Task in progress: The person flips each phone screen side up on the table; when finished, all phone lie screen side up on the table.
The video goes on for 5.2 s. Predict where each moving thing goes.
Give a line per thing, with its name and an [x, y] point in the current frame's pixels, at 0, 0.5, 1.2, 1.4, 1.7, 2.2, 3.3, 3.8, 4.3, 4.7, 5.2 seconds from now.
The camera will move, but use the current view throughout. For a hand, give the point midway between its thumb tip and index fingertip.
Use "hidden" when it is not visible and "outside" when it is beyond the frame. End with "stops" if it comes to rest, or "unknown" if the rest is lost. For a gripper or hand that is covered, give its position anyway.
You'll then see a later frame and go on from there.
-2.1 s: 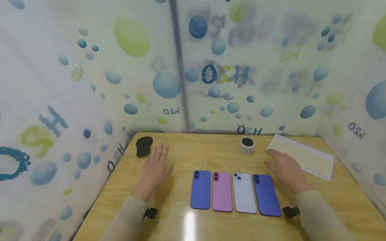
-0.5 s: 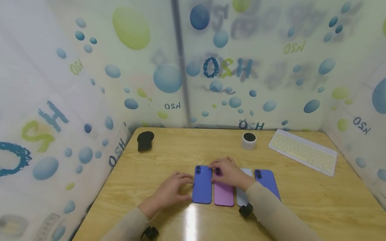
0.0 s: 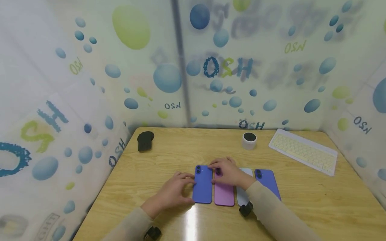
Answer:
blue phone: [203, 184] [203, 184] [201, 183] [201, 183] [200, 184] [198, 182] [193, 182] [191, 183] stops
left hand: [192, 193] [192, 192] [191, 192] [191, 192] [192, 194] [193, 190] [188, 184] [184, 184] [179, 186] [178, 187] [177, 189]
right hand: [206, 175] [206, 176] [205, 173] [204, 172] [202, 171] [198, 169] [189, 170] [192, 174] stops

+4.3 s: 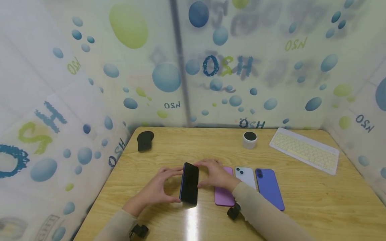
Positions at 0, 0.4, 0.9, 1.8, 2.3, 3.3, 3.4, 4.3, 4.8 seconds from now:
left hand: [179, 186] [178, 187] [177, 189] [181, 187] [201, 186] [215, 191] stops
right hand: [192, 176] [192, 175] [192, 176] [201, 175] [223, 174] [227, 177] stops

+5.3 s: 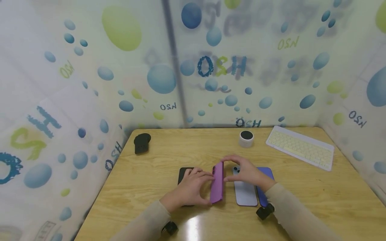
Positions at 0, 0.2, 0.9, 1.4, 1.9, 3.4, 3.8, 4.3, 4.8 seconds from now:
pink phone: [217, 183] [216, 182] [215, 181] [211, 181] [209, 181] [209, 186] stops
left hand: [211, 191] [211, 190] [212, 185] [208, 184] [202, 184] [202, 192] [204, 192] [215, 190] [231, 191]
right hand: [220, 169] [218, 169] [213, 169] [208, 169] [207, 170] [212, 176] [214, 175] [233, 174] [245, 176]

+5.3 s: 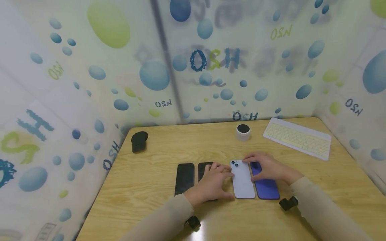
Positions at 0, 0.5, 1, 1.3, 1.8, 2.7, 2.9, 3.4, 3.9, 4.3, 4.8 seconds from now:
pale blue phone: [242, 179] [242, 180] [240, 180] [239, 178] [238, 177] [234, 176] [233, 176] [230, 175] [228, 176] [229, 177] [231, 178]
left hand: [232, 187] [232, 187] [231, 187] [231, 186] [233, 184] [232, 180] [230, 179] [226, 179] [222, 179] [220, 179] [221, 182]
right hand: [243, 171] [243, 171] [241, 170] [241, 167] [239, 164] [232, 162] [231, 163] [228, 163] [227, 165] [229, 167] [232, 168]

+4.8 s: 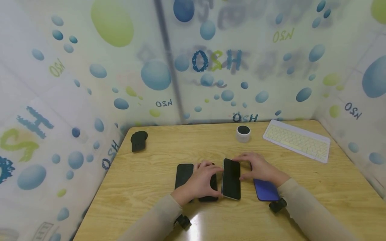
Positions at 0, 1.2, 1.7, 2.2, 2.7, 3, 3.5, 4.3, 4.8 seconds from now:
left hand: [221, 183] [224, 186] [226, 183] [241, 184] [251, 186] [255, 185] stops
right hand: [232, 169] [233, 169] [239, 169] [259, 169] [263, 171] stops

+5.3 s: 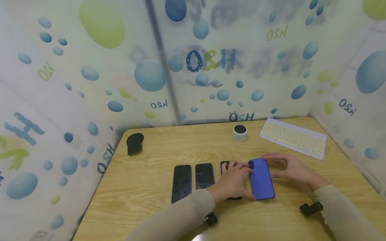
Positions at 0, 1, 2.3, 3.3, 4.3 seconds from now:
blue phone: [261, 179] [257, 178] [250, 177] [249, 177] [255, 179]
left hand: [253, 185] [256, 183] [248, 181] [242, 181] [246, 185]
right hand: [262, 167] [257, 164] [248, 163] [248, 168] [255, 171]

